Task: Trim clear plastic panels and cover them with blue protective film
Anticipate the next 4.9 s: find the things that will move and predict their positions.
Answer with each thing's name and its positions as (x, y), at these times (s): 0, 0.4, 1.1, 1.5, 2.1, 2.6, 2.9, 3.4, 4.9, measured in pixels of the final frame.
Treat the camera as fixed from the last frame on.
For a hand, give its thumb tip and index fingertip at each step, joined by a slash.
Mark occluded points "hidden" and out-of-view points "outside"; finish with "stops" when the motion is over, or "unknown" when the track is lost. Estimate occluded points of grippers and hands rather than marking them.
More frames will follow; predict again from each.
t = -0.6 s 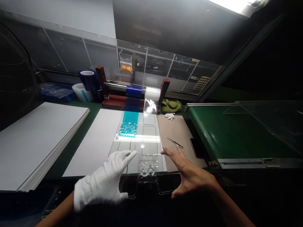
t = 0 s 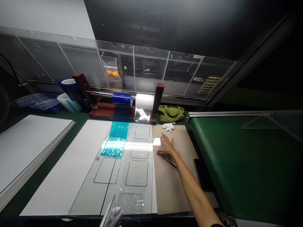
clear plastic panel: (100, 225) (106, 216) outside outside outside outside outside (136, 187) (138, 173)
clear plastic panel: (162, 144) (161, 143) (161, 143) (161, 143) (161, 143) (161, 143) (161, 143) (161, 143) (157, 168)
slim craft knife: (169, 162) (168, 165) outside outside outside (177, 184) (180, 186) stops
right hand: (157, 151)/(161, 132) (166, 159)/(167, 160) unknown

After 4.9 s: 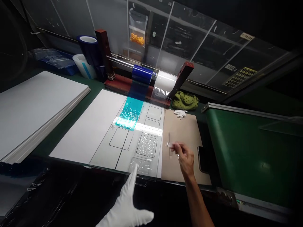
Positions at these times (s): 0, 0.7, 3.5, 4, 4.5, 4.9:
clear plastic panel: (169, 145) (103, 219) hidden hidden outside outside
slim craft knife: (179, 159) (179, 159) (179, 159) (181, 162) outside outside
left hand: (145, 212)/(136, 168) outside/(117, 194) unknown
right hand: (175, 144)/(171, 145) (125, 210)/(117, 206) (197, 153)/(209, 154) (184, 163)/(181, 161) outside unknown

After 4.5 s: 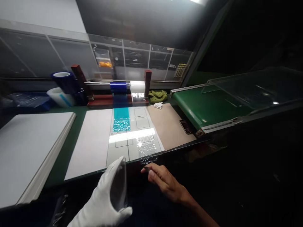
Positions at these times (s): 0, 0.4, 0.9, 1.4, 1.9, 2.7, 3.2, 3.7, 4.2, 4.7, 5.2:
clear plastic panel: (120, 186) (127, 209) (130, 208) (133, 204) (128, 178) (146, 142) (144, 124) (142, 123) stops
slim craft knife: (149, 170) (141, 192) (144, 194) (149, 194) (174, 133) (178, 128) stops
left hand: (130, 206)/(121, 160) outside/(125, 173) outside/(133, 172) outside/(131, 171) (139, 175)/(125, 156) (140, 141)/(134, 131) (138, 146)/(115, 147) (135, 156)/(114, 161) (128, 144)/(111, 145) unknown
right hand: (147, 175)/(143, 177) outside/(136, 210) outside/(140, 212) outside/(152, 210) (175, 137)/(172, 133) (151, 153)/(147, 134) (149, 129)/(146, 115) (147, 125)/(143, 113) (146, 119)/(146, 110) unknown

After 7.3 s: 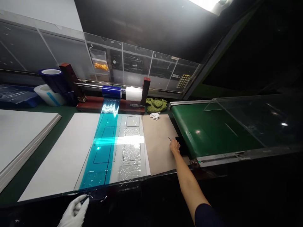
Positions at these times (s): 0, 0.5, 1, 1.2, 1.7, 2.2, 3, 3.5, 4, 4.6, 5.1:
clear plastic panel: (132, 151) (132, 151) (132, 151) (132, 151) (132, 151) (132, 151) (132, 151) (132, 151) (132, 151) (132, 151) (118, 148)
clear plastic panel with film: (130, 172) (130, 172) (130, 172) (130, 172) (130, 174) (104, 155) (104, 144) (102, 155) stops
slim craft knife: (172, 143) (144, 161) (132, 160) (140, 160) (164, 167) (162, 184) (158, 197) (136, 144) (140, 138) (150, 163) (148, 164)
right hand: (169, 141)/(171, 140) (140, 160)/(137, 159) (127, 161)/(127, 164) (137, 160)/(136, 164) (159, 164)/(157, 166) (157, 178)/(154, 177) (154, 189)/(152, 187) (133, 143)/(132, 145) (136, 139)/(136, 144) (146, 162)/(145, 162) (145, 163)/(145, 164)

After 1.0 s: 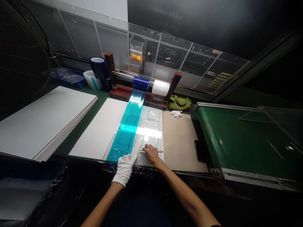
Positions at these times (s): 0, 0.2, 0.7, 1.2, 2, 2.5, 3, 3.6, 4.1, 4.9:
clear plastic panel: (149, 141) (149, 141) (149, 141) (149, 141) (149, 141) (149, 141) (149, 141) (149, 141) (139, 136) (133, 117)
clear plastic panel with film: (144, 160) (144, 160) (145, 161) (128, 138) (127, 129) (125, 138) stops
slim craft knife: (151, 150) (158, 152) (180, 165) (178, 180) (174, 191) (156, 136) (160, 132) (167, 157) (165, 157) (168, 176)
left hand: (132, 162)/(135, 155) (134, 168)/(135, 156) (138, 168)/(141, 162) (133, 138)/(131, 138) (126, 130)/(124, 127) unknown
right hand: (146, 149)/(144, 152) (154, 151)/(153, 154) (175, 161)/(172, 162) (173, 173)/(169, 171) (168, 182)/(166, 179) (152, 135)/(151, 137) (155, 132)/(154, 136) (162, 156)/(161, 155) (162, 156)/(160, 157) (166, 175)/(166, 176)

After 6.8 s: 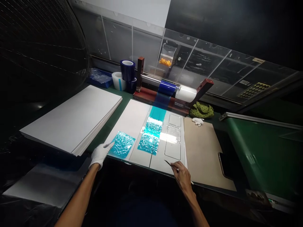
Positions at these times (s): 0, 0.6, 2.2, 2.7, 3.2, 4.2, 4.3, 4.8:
clear plastic panel with film: (149, 144) (149, 144) (147, 147) (149, 146) (152, 156) (153, 154) (141, 147) (121, 142)
slim craft knife: (178, 171) (156, 131) (164, 163) (160, 163) (166, 174) (170, 172) (171, 172) (176, 177)
left hand: (116, 142)/(111, 142) (144, 139)/(143, 133) (143, 150)/(144, 154) unknown
right hand: (173, 164)/(170, 165) (151, 129)/(148, 130) (159, 153)/(159, 156) (153, 152)/(156, 155) (158, 164)/(161, 167) (166, 163)/(164, 160) (167, 161)/(165, 160) (175, 166)/(171, 167)

